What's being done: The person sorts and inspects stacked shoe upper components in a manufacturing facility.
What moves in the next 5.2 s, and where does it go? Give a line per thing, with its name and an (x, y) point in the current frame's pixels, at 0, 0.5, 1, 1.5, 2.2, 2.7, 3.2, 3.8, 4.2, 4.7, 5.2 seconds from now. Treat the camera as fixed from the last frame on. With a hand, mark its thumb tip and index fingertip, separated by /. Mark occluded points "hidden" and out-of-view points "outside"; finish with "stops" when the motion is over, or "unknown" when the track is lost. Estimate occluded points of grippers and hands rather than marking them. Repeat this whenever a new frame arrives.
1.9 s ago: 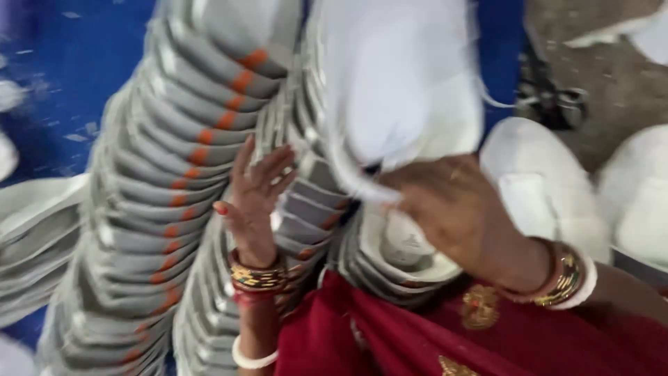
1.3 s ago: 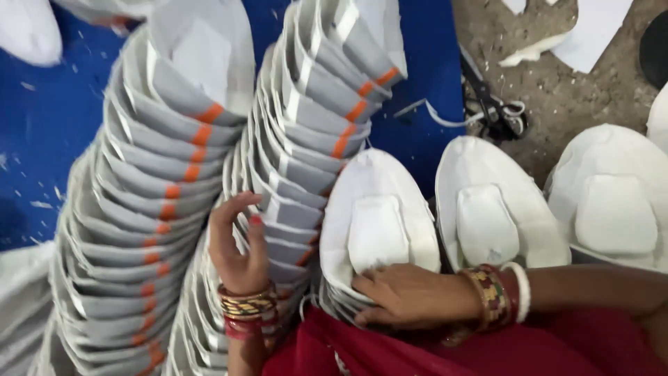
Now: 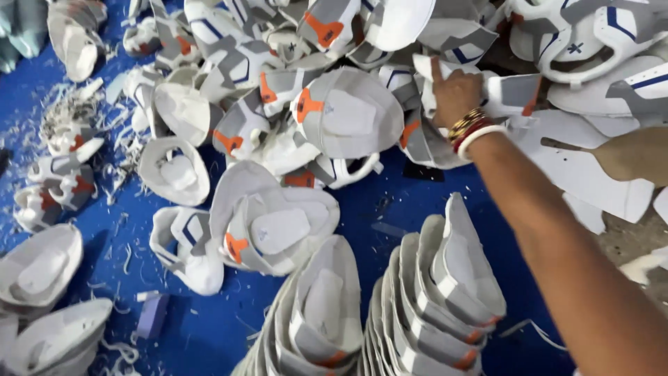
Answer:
white and grey shoe upper with blue stripes: (485, 92) (499, 193) outside outside outside outside outside outside stops
white and grey shoe upper with orange heel: hidden (468, 239) outside stops
right hand: (438, 116)/(436, 58) (506, 237)/(516, 173) outside/(396, 375) outside outside outside outside outside outside outside outside

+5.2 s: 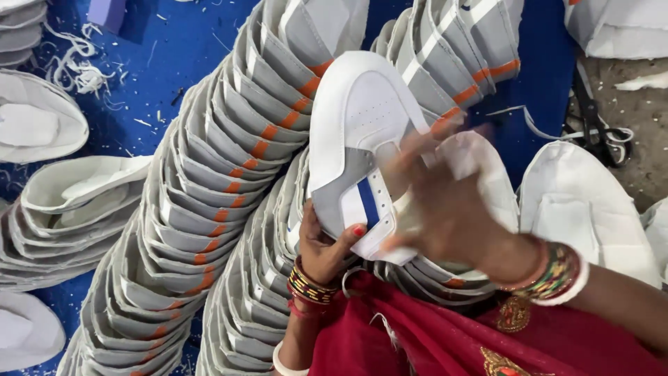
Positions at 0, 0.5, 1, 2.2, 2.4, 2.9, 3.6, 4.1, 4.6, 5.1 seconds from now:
white and grey shoe upper with blue stripes: (365, 155) (331, 159) (339, 159) (341, 164) (347, 164) outside (498, 15) stops
white and grey shoe upper with orange heel: outside outside outside outside outside outside outside outside (325, 166) (294, 153)
left hand: (360, 230)/(338, 193) (305, 225)/(289, 184) (308, 227)/(293, 184) (295, 196)/(301, 178) (294, 195)/(301, 176) (326, 206)/(308, 176) (322, 205)/(302, 180) (319, 193)/(300, 168) (270, 220)/(284, 173) (296, 235)/(238, 179)
right hand: (382, 243)/(385, 159) (422, 165)/(409, 137) (422, 175)/(412, 152) (353, 270)/(330, 248) (369, 263)/(345, 245) outside outside outside (410, 162)/(366, 150) (391, 194)/(360, 134)

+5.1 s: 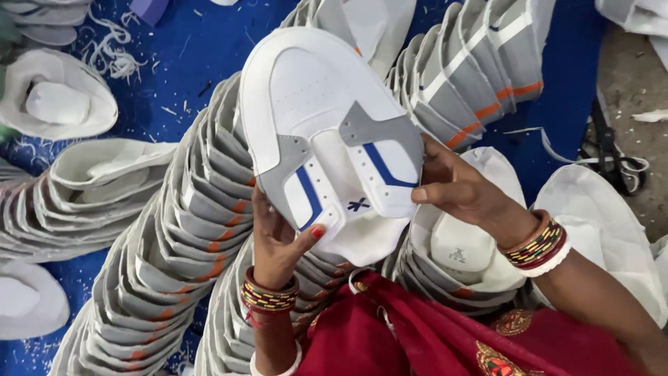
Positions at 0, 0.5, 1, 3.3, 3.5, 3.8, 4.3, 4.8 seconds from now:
white and grey shoe upper with orange heel: (637, 16) hidden hidden outside outside outside outside (380, 54)
white and grey shoe upper with orange heel: (332, 146) (342, 142) (344, 143) (543, 17) stops
right hand: (421, 196)/(391, 137) (424, 196)/(396, 139) (427, 197)/(407, 135) outside outside outside outside (420, 148)/(412, 130)

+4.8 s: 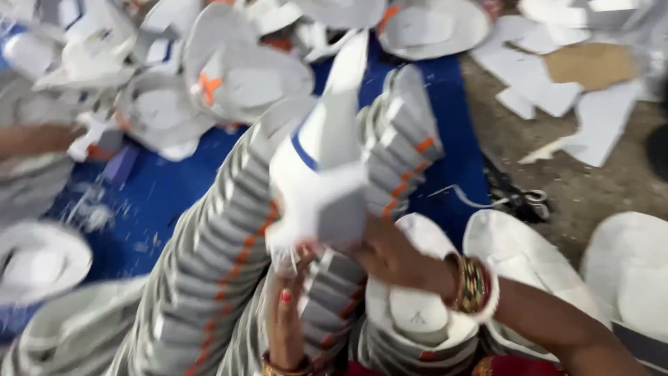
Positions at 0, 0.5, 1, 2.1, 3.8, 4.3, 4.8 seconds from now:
white and grey shoe upper with orange heel: (322, 167) (297, 263) (308, 265) (297, 261) (437, 92) (438, 105) (438, 105)
white and grey shoe upper with orange heel: (433, 27) (433, 27) (433, 27) (433, 27) (433, 27) (464, 14) outside
left hand: (280, 296)/(291, 267) (266, 332)/(245, 293) (287, 323)/(247, 299) (270, 317)/(241, 296) unknown
right hand: (352, 242)/(341, 230) (359, 243)/(325, 248) (338, 265)/(336, 230) (345, 283)/(330, 232) (430, 94)/(450, 111) (411, 20)/(417, 3) (505, 11)/outside

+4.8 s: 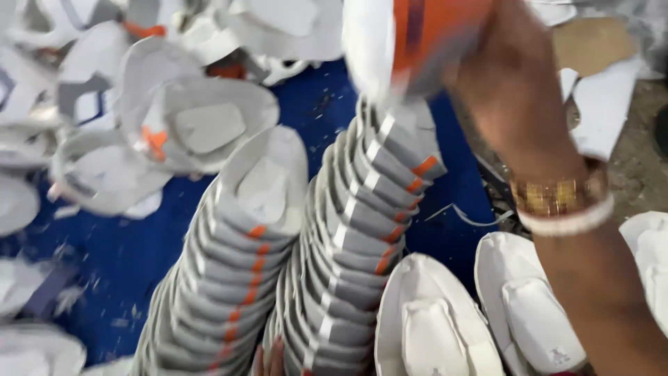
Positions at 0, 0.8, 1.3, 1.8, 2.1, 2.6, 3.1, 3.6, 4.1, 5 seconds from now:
white and grey shoe upper with orange heel: (412, 44) outside (308, 374) (292, 293) (261, 195) (283, 176) stops
white and grey shoe upper with orange heel: (211, 125) (211, 125) (211, 125) (211, 125) (211, 125) (211, 125) (167, 123) (176, 325) (250, 374) outside
left hand: outside/(300, 347) outside outside outside outside outside/(323, 370) (373, 375)/(373, 369) outside outside outside
right hand: (449, 67)/(441, 7) outside outside (324, 362)/(310, 346) (249, 221)/(241, 206) (225, 154)/(235, 144) (154, 170)/(151, 144) outside outside outside

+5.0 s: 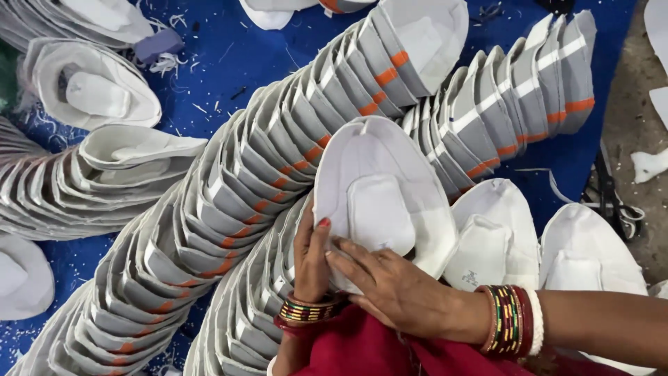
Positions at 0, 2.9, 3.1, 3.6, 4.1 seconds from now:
white and grey shoe upper with orange heel: (381, 204) (370, 143) (361, 148) (506, 93) outside
left hand: (325, 223)/(325, 193) (383, 233)/(381, 208) (379, 246)/(376, 217) (369, 240)/(367, 211) (349, 224)/(345, 206)
right hand: (355, 299)/(335, 257) (495, 206)/(479, 158) (396, 224)/(363, 166) (542, 215)/(516, 193) outside

